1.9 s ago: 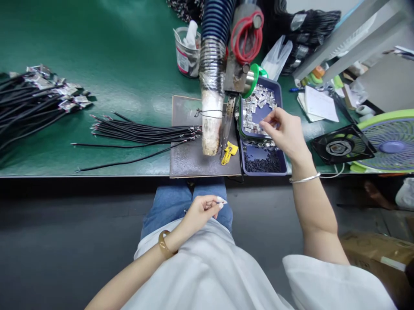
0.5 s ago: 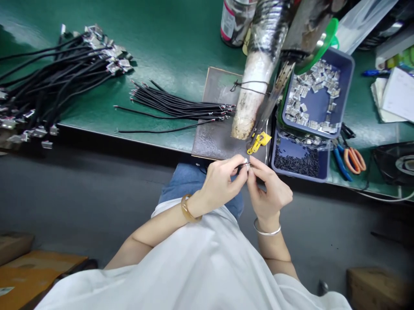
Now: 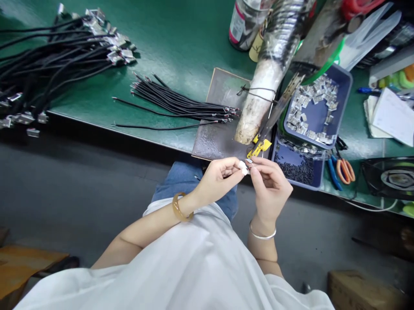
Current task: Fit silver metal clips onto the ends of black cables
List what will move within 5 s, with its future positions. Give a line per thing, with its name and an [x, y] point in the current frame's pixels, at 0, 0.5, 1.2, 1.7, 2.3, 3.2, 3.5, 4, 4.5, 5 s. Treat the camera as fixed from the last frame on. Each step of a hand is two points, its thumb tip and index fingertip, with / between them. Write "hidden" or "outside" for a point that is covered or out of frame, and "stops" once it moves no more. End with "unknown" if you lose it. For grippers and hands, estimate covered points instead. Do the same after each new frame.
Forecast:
black cable: [226, 173] [228, 174] [225, 170] [224, 168] [227, 160] [229, 157] [230, 156] [231, 157] [230, 157] [229, 159]
left hand: [249, 170]/[244, 176] [248, 172]/[250, 175] [251, 172]/[247, 175] [247, 168]/[247, 175] [247, 161]/[245, 168] [246, 160]/[248, 164] [248, 158]/[248, 162] [249, 157]/[248, 162] [248, 157]/[247, 163] [246, 161]/[247, 167]
right hand: [251, 169]/[251, 169] [249, 171]/[249, 169] [261, 172]/[259, 170] [260, 175]/[263, 175] [251, 173]/[253, 176] [253, 169]/[254, 172] [254, 167]/[255, 169] [254, 165]/[255, 166] [253, 163]/[254, 164] [251, 167]/[255, 170]

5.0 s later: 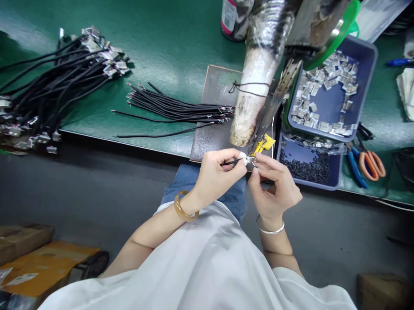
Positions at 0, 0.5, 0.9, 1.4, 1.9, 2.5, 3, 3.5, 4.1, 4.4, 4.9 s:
black cable: [226, 163] [228, 161] [228, 161] [228, 163] [226, 163] [226, 162] [227, 161] [227, 161] [228, 161] [232, 178] [217, 180]
silver metal clip: [252, 160] [253, 156] [251, 158] [251, 159] [253, 156] [253, 155] [254, 154] [253, 154] [253, 156] [257, 167] [246, 175]
thin silver solder wire: hidden hidden [273, 122] hidden hidden hidden hidden hidden hidden hidden [265, 152]
left hand: [245, 163]/[246, 170] [248, 160]/[244, 166] [247, 161]/[242, 167] [246, 161]/[244, 167] [249, 161]/[246, 166] [244, 161]/[244, 166] [247, 161]/[245, 166] [247, 161]/[246, 166] [246, 163]/[242, 167] [244, 173]/[250, 177] [242, 180]/[240, 184]
right hand: [252, 169]/[254, 173] [252, 166]/[253, 168] [253, 166]/[255, 169] [252, 168]/[254, 172] [251, 165]/[254, 167] [251, 165]/[253, 170] [253, 165]/[255, 170] [253, 166]/[254, 170] [252, 166]/[254, 170] [271, 165]/[275, 166] [249, 175]/[248, 179]

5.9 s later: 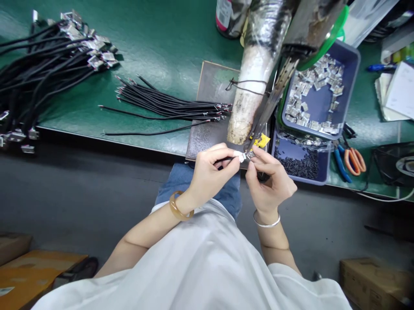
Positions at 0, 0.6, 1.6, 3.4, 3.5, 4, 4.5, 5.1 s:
black cable: [158, 133] [158, 133] [158, 133] [158, 133] [158, 133] [158, 133] [158, 133] [143, 153]
left hand: [242, 158]/[244, 164] [242, 157]/[243, 163] [240, 159]/[242, 164] [53, 35]/outside unknown

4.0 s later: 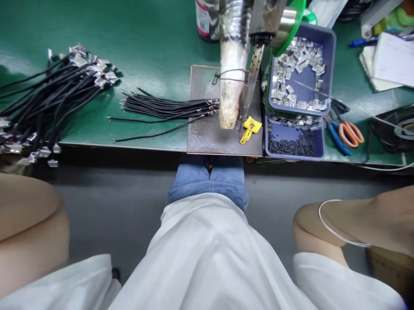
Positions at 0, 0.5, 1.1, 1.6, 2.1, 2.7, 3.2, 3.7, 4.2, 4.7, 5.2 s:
black cable: [163, 133] [163, 133] [148, 146] [183, 171] [198, 162] [209, 161] [205, 158] [206, 153] [207, 150] [207, 153] [207, 147]
silver metal clip: hidden hidden hidden hidden [278, 135] [244, 146] [253, 143] [241, 140] [244, 135] [245, 144] [243, 137]
thin silver solder wire: hidden [288, 88] hidden hidden [270, 110] [264, 118] hidden hidden hidden hidden hidden

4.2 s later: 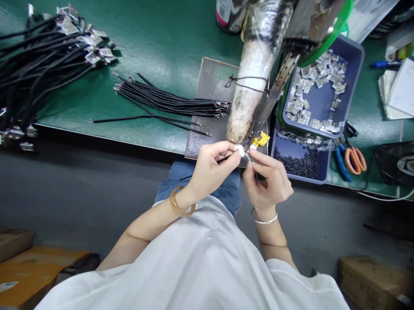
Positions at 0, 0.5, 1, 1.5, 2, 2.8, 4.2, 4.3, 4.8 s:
black cable: [208, 167] [208, 170] [208, 163] [209, 163] [206, 165] [205, 170] [210, 176] [206, 179] [208, 179]
silver metal clip: [250, 150] [250, 160] [249, 153] [249, 155] [249, 153] [246, 159] [250, 171] [248, 176] [256, 172]
thin silver solder wire: hidden hidden hidden hidden hidden hidden [279, 154] [280, 148] [285, 128]
left hand: [244, 153]/[243, 159] [245, 162]/[247, 169] [242, 154]/[246, 159] [242, 156]/[245, 162] [243, 156]/[246, 159] [240, 160]/[239, 162] [249, 169]/[242, 170] [250, 173]/[239, 177] [250, 179]/[247, 181]
right hand: [247, 164]/[248, 169] [251, 165]/[252, 166] [249, 162]/[250, 163] [247, 165]/[250, 168] [248, 162]/[249, 163] [247, 165]/[247, 167] [263, 186]/[261, 188] unknown

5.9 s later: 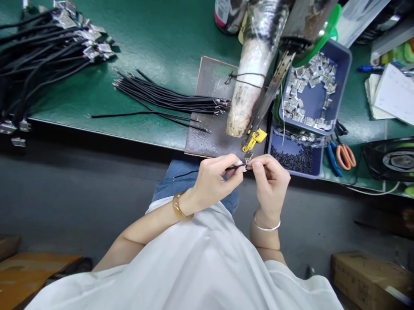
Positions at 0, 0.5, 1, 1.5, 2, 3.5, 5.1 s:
black cable: [211, 171] [210, 171] [208, 171] [205, 170] [206, 159] [208, 163] [233, 189]
thin silver solder wire: [283, 127] [281, 126] [281, 126] [281, 124] [276, 126] [276, 127] [273, 140]
left hand: [240, 169]/[239, 175] [241, 169]/[239, 176] [241, 169]/[241, 175] [241, 166]/[245, 167] [237, 153]/[243, 154] [239, 155]/[239, 160] [236, 219]/[233, 224]
right hand: [254, 161]/[248, 169] [254, 160]/[249, 171] [250, 162]/[249, 172] [274, 165]/[272, 156] [246, 160]/[246, 159] [256, 162]/[260, 159] [238, 185]/[244, 194]

